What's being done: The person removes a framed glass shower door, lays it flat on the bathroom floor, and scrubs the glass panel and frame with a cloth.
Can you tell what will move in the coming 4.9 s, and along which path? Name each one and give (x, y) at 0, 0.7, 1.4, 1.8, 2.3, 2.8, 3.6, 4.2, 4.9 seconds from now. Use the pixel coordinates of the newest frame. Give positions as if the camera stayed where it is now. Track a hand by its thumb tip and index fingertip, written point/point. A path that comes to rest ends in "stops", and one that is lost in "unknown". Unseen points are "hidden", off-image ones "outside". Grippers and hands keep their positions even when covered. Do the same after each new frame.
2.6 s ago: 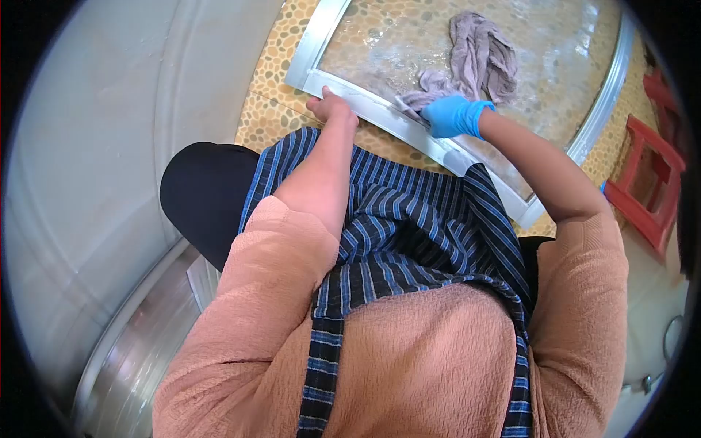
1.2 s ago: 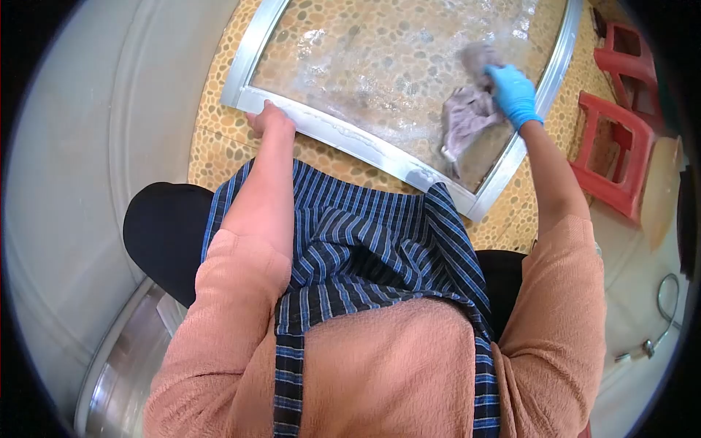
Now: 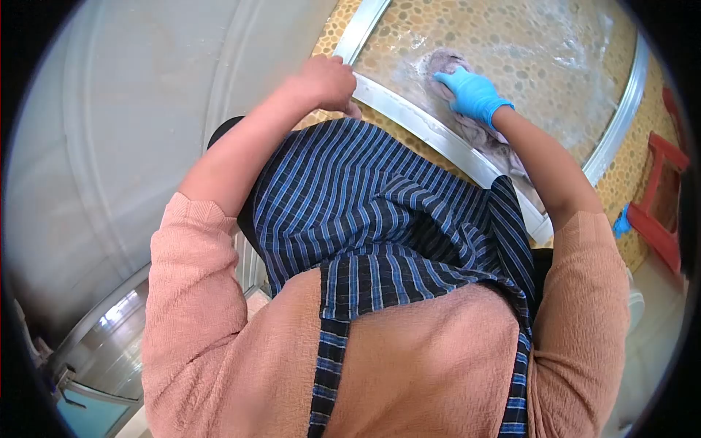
lilac cleaning cloth: (464, 104) (466, 100) (437, 88) (350, 74) (381, 46) (376, 52) (433, 109) (408, 103) (325, 65)
left hand: (351, 114)/(338, 97) (188, 294)/(185, 285) (291, 67)/(297, 62) (322, 84)/(329, 80) (328, 82)/(325, 82) (320, 82)/(326, 83) (314, 80)/(325, 83) (320, 82)/(322, 80) (301, 90)/(302, 89)
right hand: (456, 97)/(437, 76) (452, 93)/(439, 77) (427, 95)/(417, 82) (329, 86)/(318, 79) (349, 26)/(356, 21) (341, 24)/(343, 20) (429, 144)/(425, 143) (400, 120)/(391, 115) (324, 73)/(315, 70)

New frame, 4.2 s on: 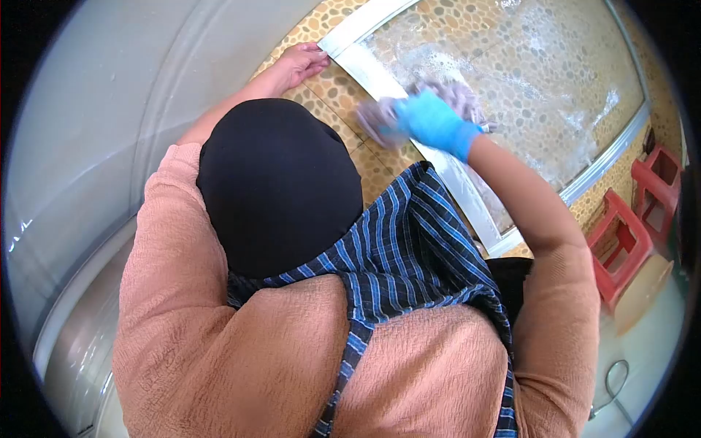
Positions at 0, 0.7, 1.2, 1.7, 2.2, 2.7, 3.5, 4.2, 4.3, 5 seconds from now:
lilac cleaning cloth: (422, 109) (347, 37) (365, 40) (389, 50) (403, 66) (395, 79) (499, 184) (493, 204) (494, 202) (498, 199)
metal-framed glass shower door: (509, 93) (509, 93) (509, 93) (509, 93) (509, 93) (509, 93) (484, 70) (481, 56) (482, 55) (494, 55)
left hand: (324, 51)/(323, 49) (298, 54)/(295, 53) (299, 54)/(301, 51) (280, 50)/(281, 48) (308, 41)/(309, 38) (315, 14)/(310, 5) outside outside stops
right hand: (408, 123)/(398, 115) (342, 47)/(332, 39) (350, 27)/(348, 23) (377, 17)/(376, 7) (347, 44)/(348, 40) (367, 84)/(368, 78) (475, 205)/(475, 200) (474, 233)/(473, 232) (473, 227)/(473, 225) (494, 228)/(495, 220)

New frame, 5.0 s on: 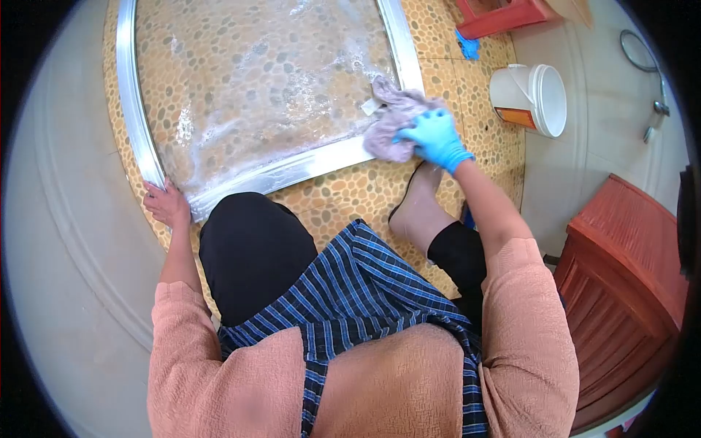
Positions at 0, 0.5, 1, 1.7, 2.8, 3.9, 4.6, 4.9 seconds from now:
lilac cleaning cloth: (396, 120) (362, 123) (309, 137) (309, 137) (293, 173) (373, 162) (359, 71) (354, 144)
metal-framed glass shower door: (268, 79) (265, 76) (242, 26) (240, 63) (266, 77) (263, 81) (260, 104) (257, 105)
left hand: (167, 178)/(144, 183) (168, 181)/(145, 185) (167, 185)/(142, 186) (176, 204)/(150, 197) (236, 212)/(226, 200) (248, 228)/(228, 201) (244, 230)/(219, 199) (248, 227)/(221, 196)
right hand: (410, 140)/(402, 137) (308, 152)/(309, 149) (411, 112)/(418, 112) (397, 143)/(403, 141) (318, 180)/(298, 160) (418, 148)/(407, 141) (387, 95)/(390, 85) (389, 152)/(386, 149)

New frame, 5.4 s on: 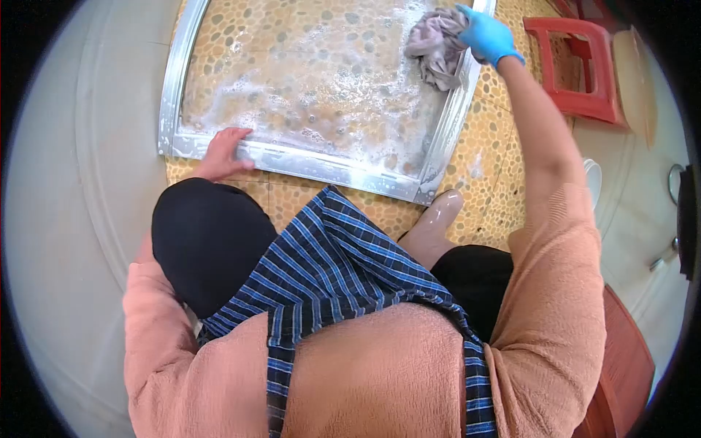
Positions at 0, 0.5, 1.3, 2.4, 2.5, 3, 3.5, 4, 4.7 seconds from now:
lilac cleaning cloth: (438, 46) (397, 15) (398, 62) (392, 87) (393, 80) (394, 84) (402, 71) (394, 78) (402, 80)
left hand: (248, 163)/(245, 127) (268, 42)/(266, 15) (299, 127)/(271, 115) unknown
right hand: (459, 32)/(463, 18) outside (432, 131)/(434, 130) (449, 106)/(444, 100) (461, 64)/(459, 63) (435, 135)/(438, 131) (472, 44)/(468, 38) (438, 113)/(442, 105) (463, 67)/(466, 65)

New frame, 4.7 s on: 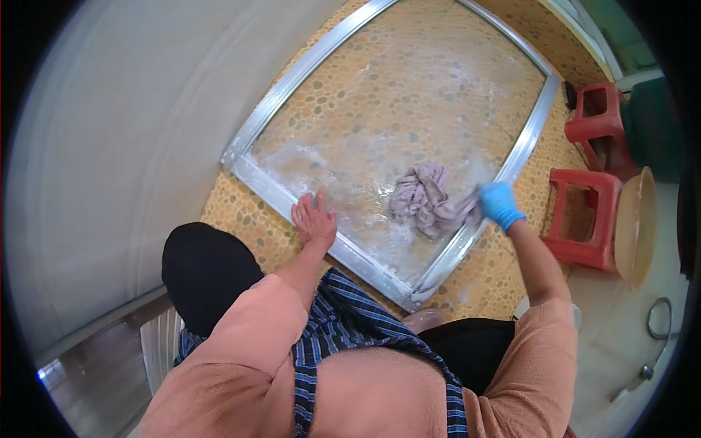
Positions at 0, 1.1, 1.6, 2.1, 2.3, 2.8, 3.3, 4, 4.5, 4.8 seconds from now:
lilac cleaning cloth: (429, 200) (423, 176) (359, 197) (453, 192) (432, 201) (392, 176) (462, 178) stops
metal-framed glass shower door: (411, 131) (411, 131) (411, 131) (411, 131) (411, 131) (411, 131) (377, 169) (385, 161) (404, 157) (417, 163)
left hand: (332, 210)/(319, 192) (326, 208)/(308, 183) (288, 125)/(298, 98) (277, 190)/(287, 147) (279, 192)/(288, 149) (281, 193)/(286, 150) (277, 152)/(267, 132) (275, 150)/(266, 134) (276, 151)/(264, 131) (291, 173)/(275, 151)
right hand: (482, 202)/(485, 201) (472, 157)/(471, 151) (337, 205)/(337, 177) (450, 175)/(455, 156) (412, 186)/(419, 172) (398, 170)/(398, 169) (461, 252)/(457, 237) (382, 289)/(381, 271) (419, 292)/(420, 279) (458, 287)/(456, 281)

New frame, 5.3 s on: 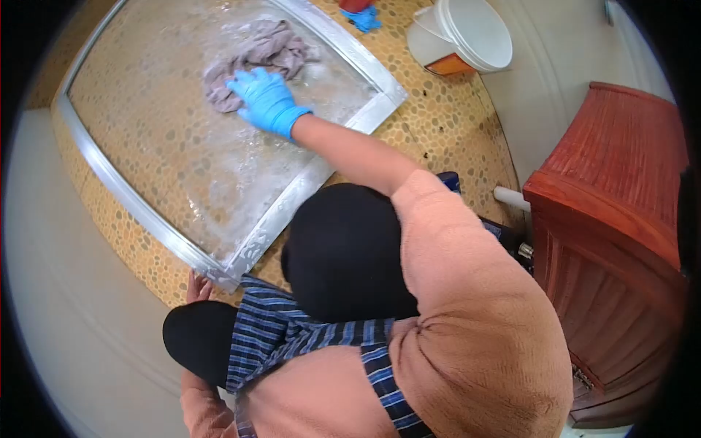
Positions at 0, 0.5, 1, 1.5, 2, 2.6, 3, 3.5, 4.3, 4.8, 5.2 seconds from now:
lilac cleaning cloth: (256, 60) (256, 60) (256, 60) (256, 60) (272, 58) (256, 140) (215, 92) (263, 137) (260, 135) (255, 119) (251, 131)
metal-framed glass shower door: (203, 120) (203, 120) (203, 114) (219, 117) (202, 111) (193, 113) (200, 122) (203, 111) (222, 121) stops
left hand: (206, 282)/(194, 269) (150, 225)/(141, 215) (165, 219)/(146, 211) (203, 250)/(183, 249) (218, 264)/(195, 265) stops
right hand: (244, 107)/(234, 84) (265, 120)/(259, 98) (266, 119)/(260, 95) (260, 118)/(252, 96) (220, 91)/(205, 65) (212, 229)/(203, 242) (130, 143)/(128, 133) (226, 242)/(220, 247) (217, 245)/(214, 240) (138, 199)/(136, 190) (161, 201)/(156, 199)

